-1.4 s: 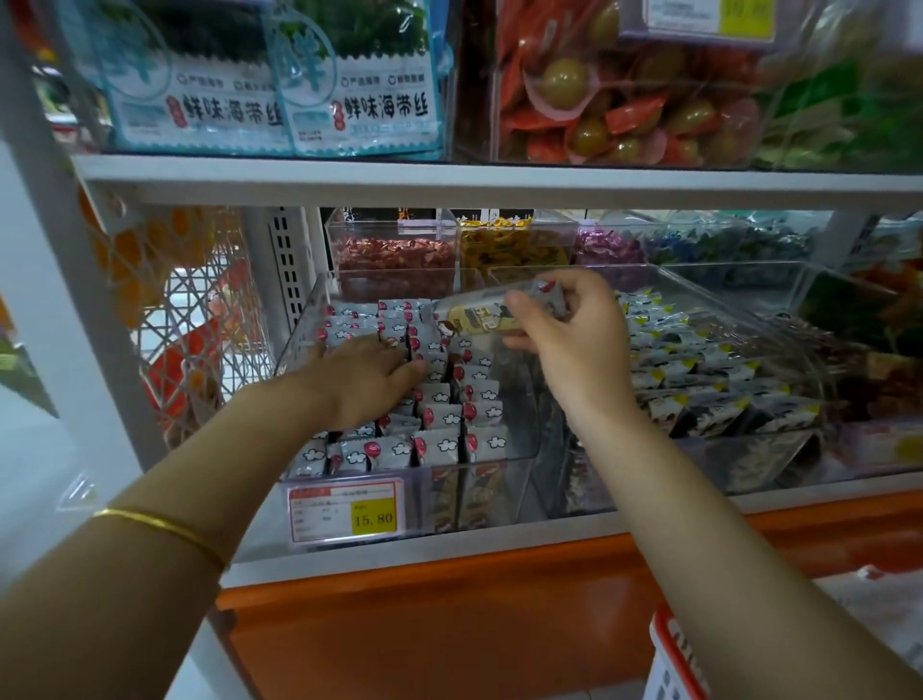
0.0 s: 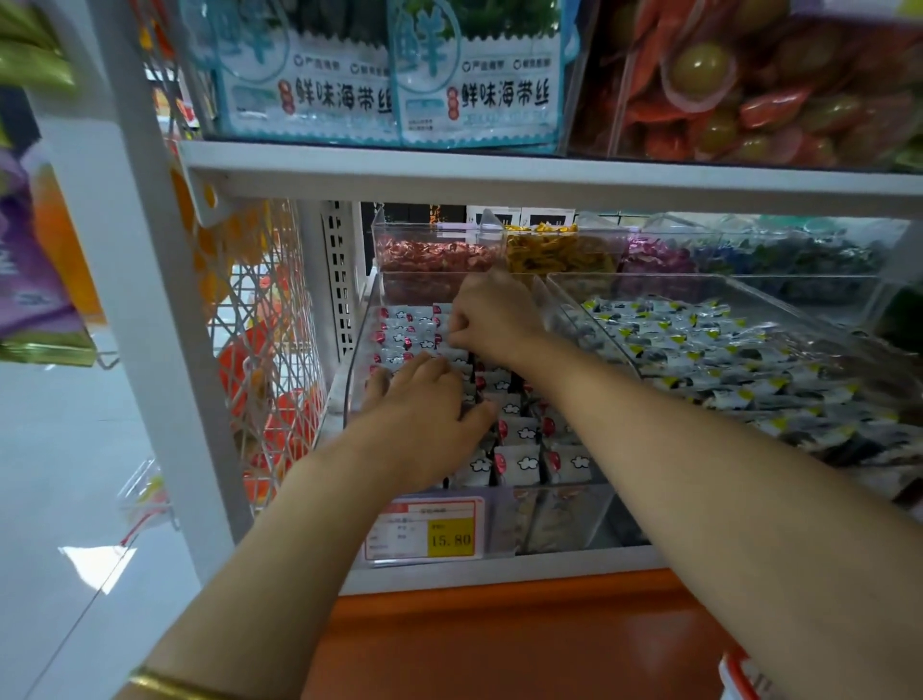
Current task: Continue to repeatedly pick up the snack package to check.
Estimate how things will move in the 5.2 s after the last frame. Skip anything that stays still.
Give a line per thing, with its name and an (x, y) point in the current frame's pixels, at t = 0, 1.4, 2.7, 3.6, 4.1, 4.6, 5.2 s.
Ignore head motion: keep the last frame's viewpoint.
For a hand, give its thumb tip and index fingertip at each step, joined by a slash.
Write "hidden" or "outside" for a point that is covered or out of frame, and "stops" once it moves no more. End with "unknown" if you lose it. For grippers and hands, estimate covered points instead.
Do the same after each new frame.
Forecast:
small white and yellow cartoon snack packet: hidden (567, 375) (578, 429) (569, 435) (565, 394) (595, 326) (576, 303)
left hand: (491, 398)/(461, 378) (479, 360)/(485, 392) (540, 413)/(552, 391) (517, 393)/(528, 425) (514, 398)/(521, 401) (477, 334)/(459, 333) (499, 358)/(461, 371)
right hand: (443, 331)/(452, 331) (651, 378)/(642, 382) (626, 377)/(618, 400) (611, 389)/(629, 432) (650, 362)/(598, 366) (608, 311)/(634, 302) (585, 285)/(597, 285)

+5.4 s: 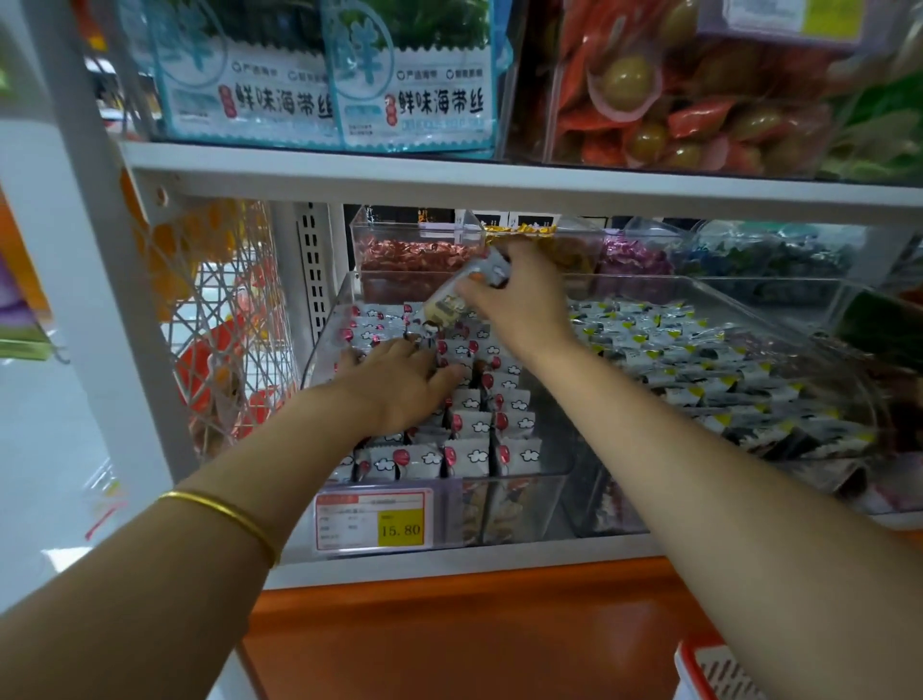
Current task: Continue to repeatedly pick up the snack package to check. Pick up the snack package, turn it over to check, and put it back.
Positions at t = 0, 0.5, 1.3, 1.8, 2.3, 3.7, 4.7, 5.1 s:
small white and yellow cartoon snack packet: (464, 290) (425, 329) hidden hidden hidden hidden hidden hidden
small white and yellow cartoon snack packet: hidden hidden (420, 306) (432, 298) (529, 348) (537, 360) (532, 393) (550, 411)
left hand: (458, 364)/(435, 367) (449, 378)/(428, 348) (440, 370)/(415, 373) (429, 374)/(405, 372) (447, 344)/(449, 325) (454, 369)/(469, 348) (477, 374)/(494, 335) (508, 398)/(517, 362)
right hand: (456, 275)/(480, 257) (430, 330)/(411, 328) (419, 280)/(421, 282) (446, 268)/(444, 276) (598, 330)/(594, 332) (623, 370)/(620, 355) (581, 385)/(578, 372) (598, 370)/(593, 393)

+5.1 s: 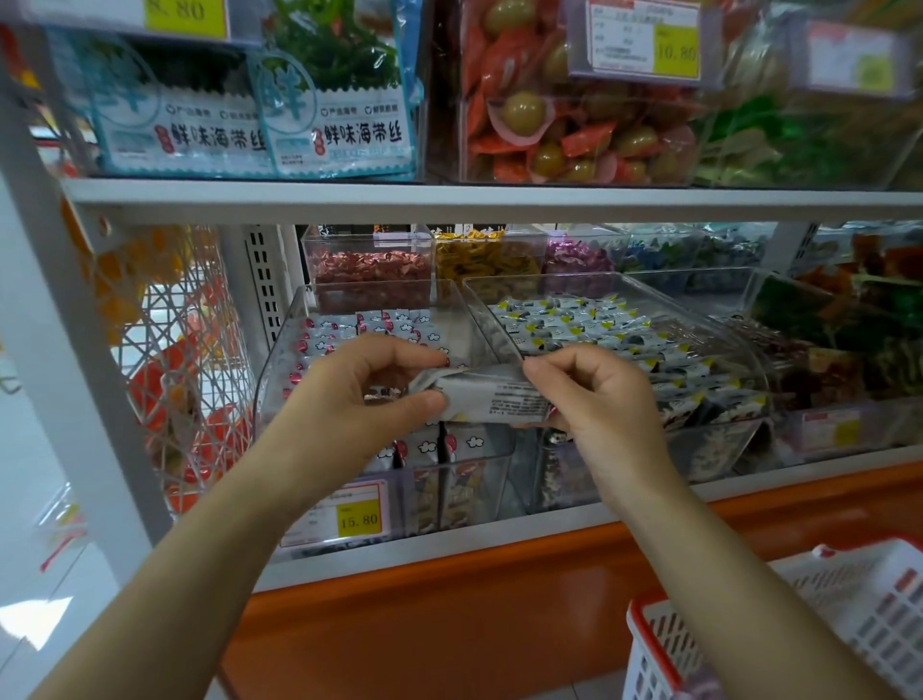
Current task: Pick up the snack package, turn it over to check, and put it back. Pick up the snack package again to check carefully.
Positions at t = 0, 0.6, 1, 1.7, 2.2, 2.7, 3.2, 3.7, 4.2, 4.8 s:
small white and yellow cartoon snack packet: (483, 398) (445, 428) (454, 428) (454, 380) (483, 336) (478, 333) (382, 303) (372, 329) hidden hidden
small white and yellow cartoon snack packet: hidden hidden hidden hidden hidden hidden hidden hidden (369, 315) (431, 354)
left hand: (444, 390)/(450, 358) (407, 382)/(393, 408) (423, 378)/(418, 398) (412, 370)/(409, 344) (410, 340)/(377, 332) (403, 348)/(375, 340) (410, 354)/(382, 359) (400, 365)/(366, 338) (400, 366)/(366, 339) (378, 352)/(377, 345)
right hand: (525, 360)/(520, 380) (486, 391)/(482, 405) (507, 395)/(498, 420) (489, 355)/(481, 343) (507, 315)/(520, 305) (498, 300)/(508, 326) (368, 279)/(387, 275) (371, 307)/(367, 319) (366, 286)/(371, 291) (498, 328)/(493, 334)

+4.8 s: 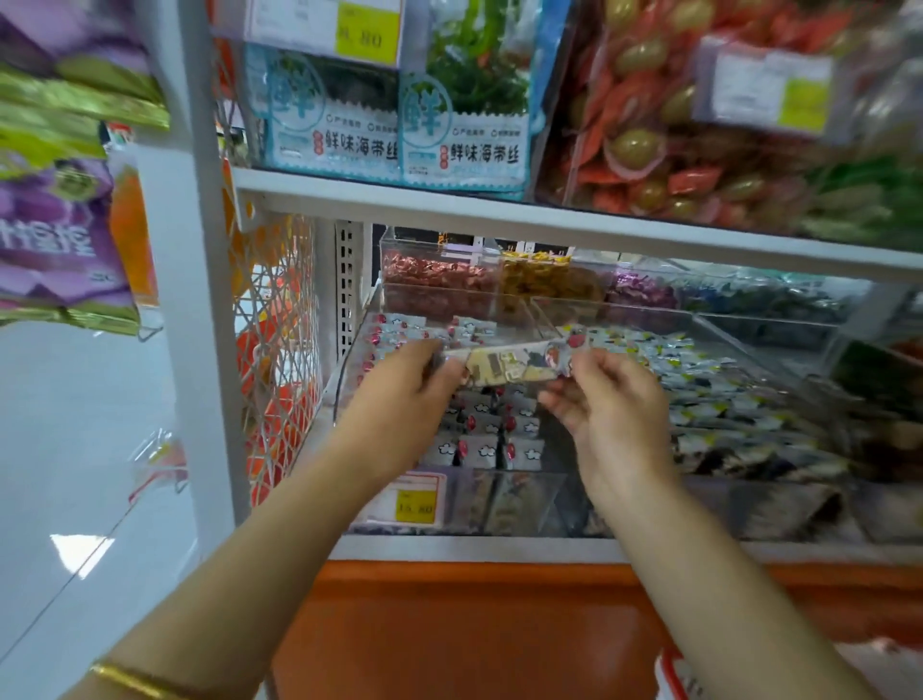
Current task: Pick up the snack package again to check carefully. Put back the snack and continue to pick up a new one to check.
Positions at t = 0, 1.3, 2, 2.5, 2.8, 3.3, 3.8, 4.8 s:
small white and yellow cartoon snack packet: (508, 364) (517, 393) (527, 412) (553, 442) (534, 464) (520, 456) (531, 457) (519, 306)
left hand: (461, 353)/(456, 347) (449, 369)/(461, 346) (487, 397)/(495, 361) (517, 435)/(525, 415) (505, 438)/(504, 457) (488, 448)/(500, 433) (488, 438)/(504, 424) (465, 337)/(442, 342)
right hand: (576, 349)/(571, 354) (594, 398)/(587, 400) (572, 415)/(579, 385) (581, 401)/(586, 421) (562, 419)/(563, 433) (555, 428)/(559, 450) (580, 434)/(563, 449) (522, 294)/(537, 285)

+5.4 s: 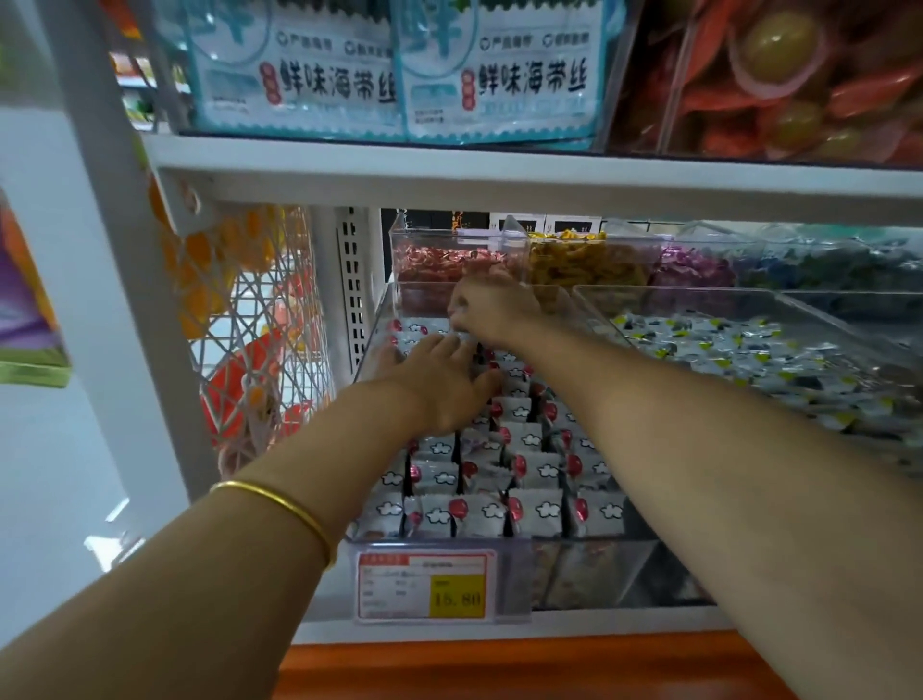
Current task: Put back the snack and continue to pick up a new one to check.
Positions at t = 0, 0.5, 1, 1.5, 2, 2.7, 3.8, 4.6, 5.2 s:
small white and yellow cartoon snack packet: (535, 525) (535, 525) (529, 523) (638, 431) (617, 449) (628, 450) (613, 533) (607, 487) (604, 445)
left hand: (498, 368)/(475, 344) (483, 427)/(483, 382) (512, 522)/(492, 434) (540, 451)/(551, 418) (497, 428)/(520, 490) (526, 420)/(559, 450) (571, 479)/(551, 532) (540, 451)/(575, 463) (504, 492)/(500, 418)
right hand: (451, 312)/(457, 309) (552, 352)/(526, 346) (513, 483)/(521, 487) (748, 394)/(740, 405) (743, 430)/(741, 454) (739, 434)/(750, 426) (665, 476)/(669, 495) (711, 470)/(651, 473) (629, 428)/(651, 379)

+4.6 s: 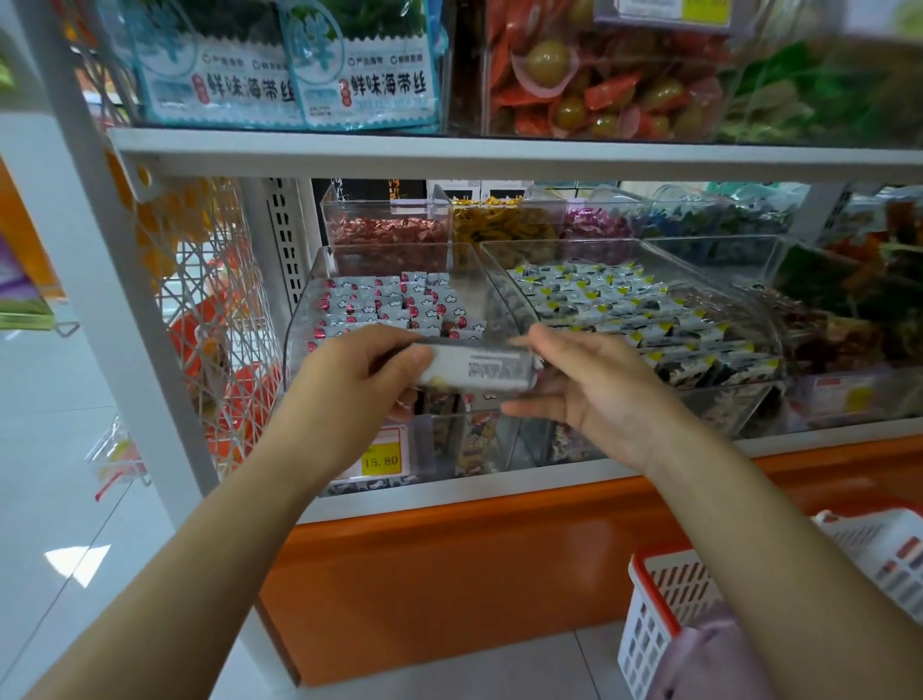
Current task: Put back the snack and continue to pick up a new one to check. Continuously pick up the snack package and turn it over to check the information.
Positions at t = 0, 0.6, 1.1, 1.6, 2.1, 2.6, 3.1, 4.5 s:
small white and yellow cartoon snack packet: (473, 367) (475, 343) (428, 404) (438, 415) hidden hidden hidden hidden
small white and yellow cartoon snack packet: hidden hidden hidden (437, 373) (470, 316) (427, 317) (446, 323) (443, 374)
left hand: (423, 344)/(445, 348) (409, 384)/(409, 339) (396, 393)/(397, 336) (394, 379)/(393, 323) (407, 326)/(426, 342) (342, 309)/(374, 338) (385, 330)/(407, 337) (407, 333)/(402, 361)
right hand: (526, 341)/(497, 352) (485, 326)/(497, 291) (429, 371)/(405, 370) (417, 351)/(428, 352) (535, 277)/(523, 283) (502, 323)/(494, 316) (518, 325)/(517, 305) (479, 339)/(475, 346)

